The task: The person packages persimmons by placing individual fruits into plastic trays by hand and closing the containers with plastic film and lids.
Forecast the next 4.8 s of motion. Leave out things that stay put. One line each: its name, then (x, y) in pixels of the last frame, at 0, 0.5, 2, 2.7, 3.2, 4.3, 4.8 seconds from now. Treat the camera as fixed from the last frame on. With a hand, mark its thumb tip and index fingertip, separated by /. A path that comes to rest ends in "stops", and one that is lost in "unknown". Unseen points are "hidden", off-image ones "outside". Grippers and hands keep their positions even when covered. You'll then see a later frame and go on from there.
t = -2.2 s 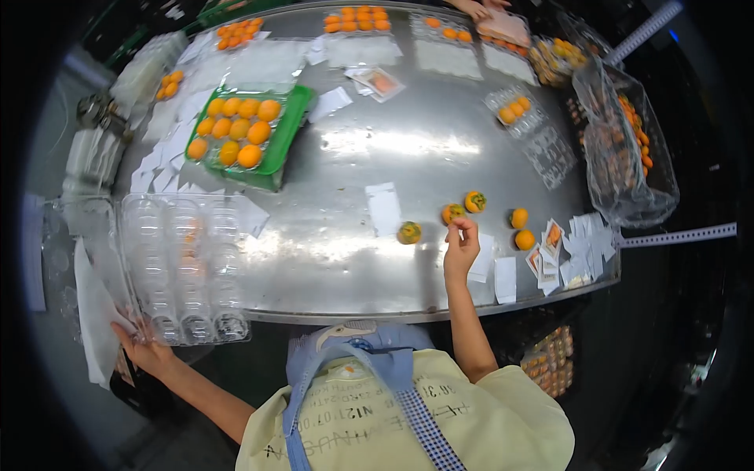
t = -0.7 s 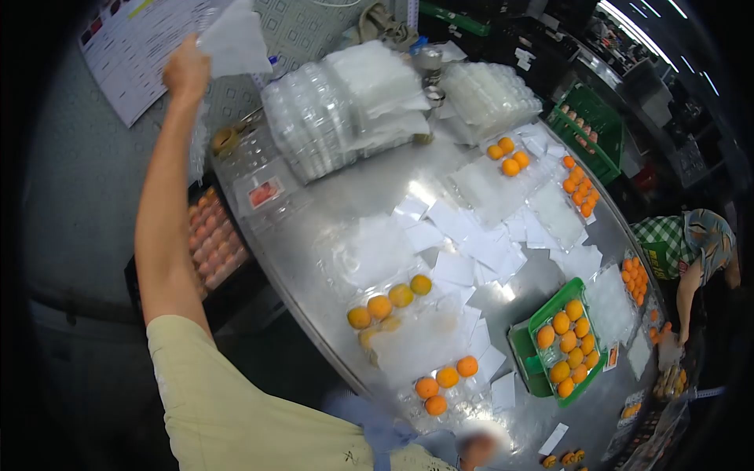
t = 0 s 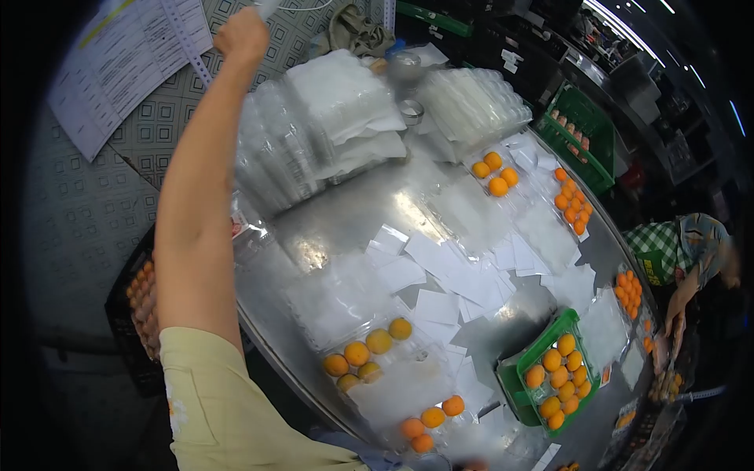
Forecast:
empty clear clamshell tray with white liner: (269, 6) (307, 108) (329, 141) stops
clear clamshell tray of eleven persimmons: (563, 374) (563, 374) (569, 372) (563, 368) (580, 410) outside outside
left hand: (253, 24)/(251, 22) (343, 112)/(342, 92) (559, 325)/(563, 312) (582, 318)/(571, 314) (611, 362)/(601, 361) (534, 456)/(527, 455) (545, 459)/(543, 455)
right hand: (481, 441)/(481, 442) (480, 440)/(479, 441) (567, 422)/(568, 419) (566, 417)/(562, 417) (576, 454)/(572, 451) outside outside

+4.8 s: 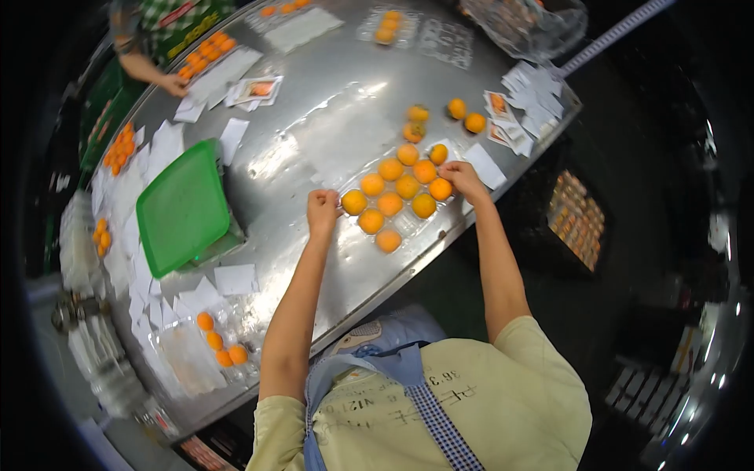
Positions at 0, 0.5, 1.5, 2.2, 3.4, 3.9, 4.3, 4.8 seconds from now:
clear clamshell tray of twelve persimmons: hidden hidden (564, 221) (594, 215) (339, 294) (302, 286) (297, 289) (295, 292)
left hand: (331, 192)/(328, 192) (327, 251)/(328, 249) (489, 197)/(483, 192) (501, 185)/(497, 181) (313, 331)/(302, 321) (278, 315)/(275, 308) (289, 317)/(266, 315) (253, 305)/(252, 300)
right hand: (439, 172)/(439, 173) (471, 216)/(469, 211) (559, 217)/(571, 213) (598, 217)/(613, 205) (361, 261)/(349, 227) (321, 258)/(322, 229) (292, 254)/(289, 230) (309, 261)/(333, 253)

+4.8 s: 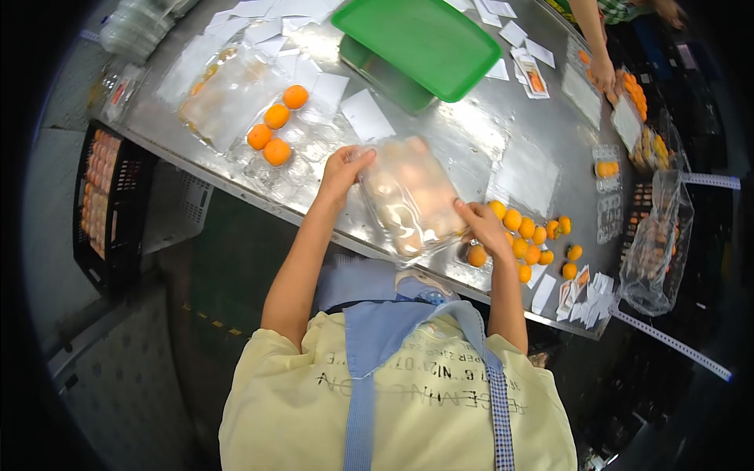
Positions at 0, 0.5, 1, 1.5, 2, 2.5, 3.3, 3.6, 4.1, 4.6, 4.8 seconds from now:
clear clamshell tray of eleven persimmons: (515, 221) (515, 221) (515, 221) (515, 221) (503, 225) (510, 231) (531, 237) stops
clear clamshell tray of twelve persimmons: (410, 197) (422, 210) (418, 201) (415, 200) (422, 204) (444, 213) (457, 215) (476, 222) stops
left hand: (373, 155)/(367, 149) (435, 165)/(424, 143) (416, 165)/(404, 154) (399, 173)/(387, 175) (396, 189)/(382, 194) (421, 201)/(406, 207) (423, 200)/(416, 193) (422, 195)/(421, 194) (427, 187)/(425, 187) stops
right hand: (457, 202)/(458, 217) (426, 254)/(420, 263) (414, 246)/(407, 253) (494, 258)/(488, 255) (537, 265)/(532, 266) (540, 266)/(536, 266) (498, 233)/(504, 222) (435, 217)/(438, 190) (430, 199)/(435, 182) (433, 200)/(438, 181) (437, 199)/(443, 183)

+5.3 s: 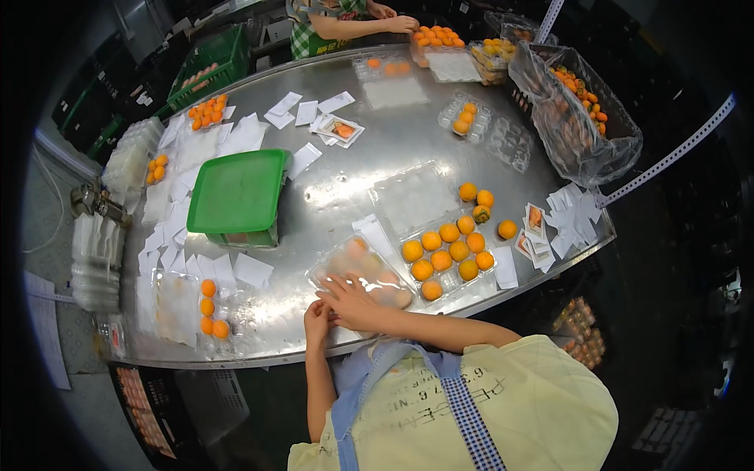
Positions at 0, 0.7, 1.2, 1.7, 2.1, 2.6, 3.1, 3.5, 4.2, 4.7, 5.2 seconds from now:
clear clamshell tray of twelve persimmons: (360, 283) (343, 292) (329, 291) (329, 291) (328, 292) (322, 292) (323, 291) (325, 289) (325, 288) (342, 280) (337, 282)
left hand: (329, 302)/(329, 300) (328, 324)/(327, 324) (333, 329)/(325, 329) (341, 330)/(329, 328) (341, 327)/(328, 327) (341, 326)/(327, 327) (340, 326)/(328, 326) (359, 320)/(355, 322) (358, 326)/(349, 326) (304, 324)/(301, 322) (300, 319)/(303, 314)
right hand: (335, 319)/(320, 291) (343, 329)/(329, 307) (350, 330)/(334, 311) (348, 331)/(331, 311) (348, 332)/(324, 314) (351, 315)/(328, 299) (351, 307)/(330, 290) (357, 315)/(337, 301) (368, 250)/(352, 237) (372, 194)/(367, 192) (380, 184)/(379, 175)

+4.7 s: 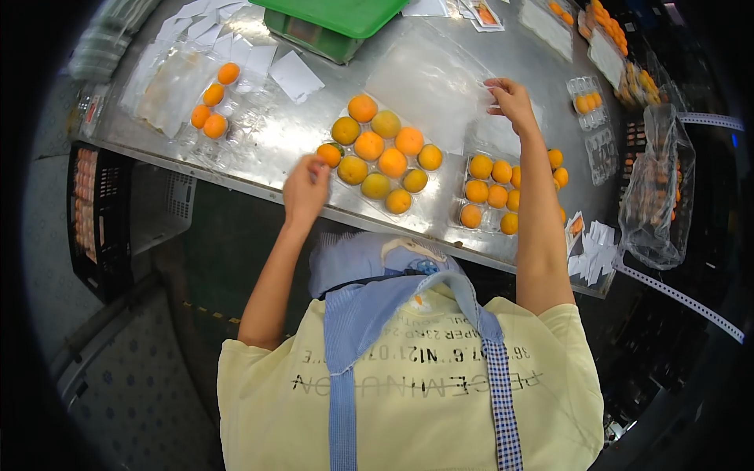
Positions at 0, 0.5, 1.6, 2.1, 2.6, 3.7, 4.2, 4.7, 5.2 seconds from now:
clear clamshell tray of twelve persimmons: (386, 144) (389, 144) (407, 151) stops
orange persimmon: (329, 154) (329, 154) (370, 182) (393, 178) (437, 202) (436, 197) (436, 198) (432, 197) (466, 208)
left hand: (328, 167)/(324, 163) (320, 159)/(327, 154) (358, 194)/(355, 167) (365, 170)/(376, 158) (398, 185)/(412, 177) (413, 197)/(417, 174) (403, 182)/(420, 177) (404, 188)/(415, 181) (382, 175)/(393, 164)
right hand: (493, 89)/(486, 84) (502, 88)/(504, 78) (463, 185)/(459, 177) (443, 196)/(442, 181) (413, 215)/(422, 184) (434, 194)/(427, 183) (435, 200)/(432, 184) (424, 211)/(430, 187) (453, 219)/(459, 194)

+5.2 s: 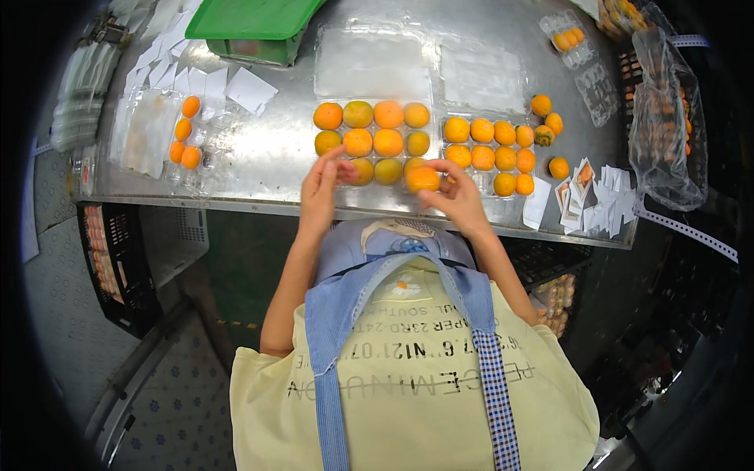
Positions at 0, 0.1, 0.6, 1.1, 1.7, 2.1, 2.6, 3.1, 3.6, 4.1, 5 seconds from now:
orange persimmon: (423, 180) (450, 177) (494, 175) (487, 168) (424, 159) (333, 176) stops
left hand: (337, 165)/(349, 151) (332, 164)/(339, 147) (333, 173)/(330, 170) (344, 174)/(343, 168) (310, 166)/(311, 160) (287, 174)/(286, 168) (301, 174)/(304, 171) (338, 204)/(341, 205) (341, 207)/(352, 206) (339, 216)/(342, 218) (340, 214)/(348, 213)
right hand: (423, 194)/(427, 165) (448, 189)/(454, 164) (495, 181)/(500, 165) (488, 173)/(493, 156) (420, 174)/(434, 145) (338, 189)/(331, 161) (325, 185)/(320, 161) (345, 197)/(340, 194) (347, 201)/(342, 197) (346, 209)/(342, 208) (349, 206)/(340, 202)

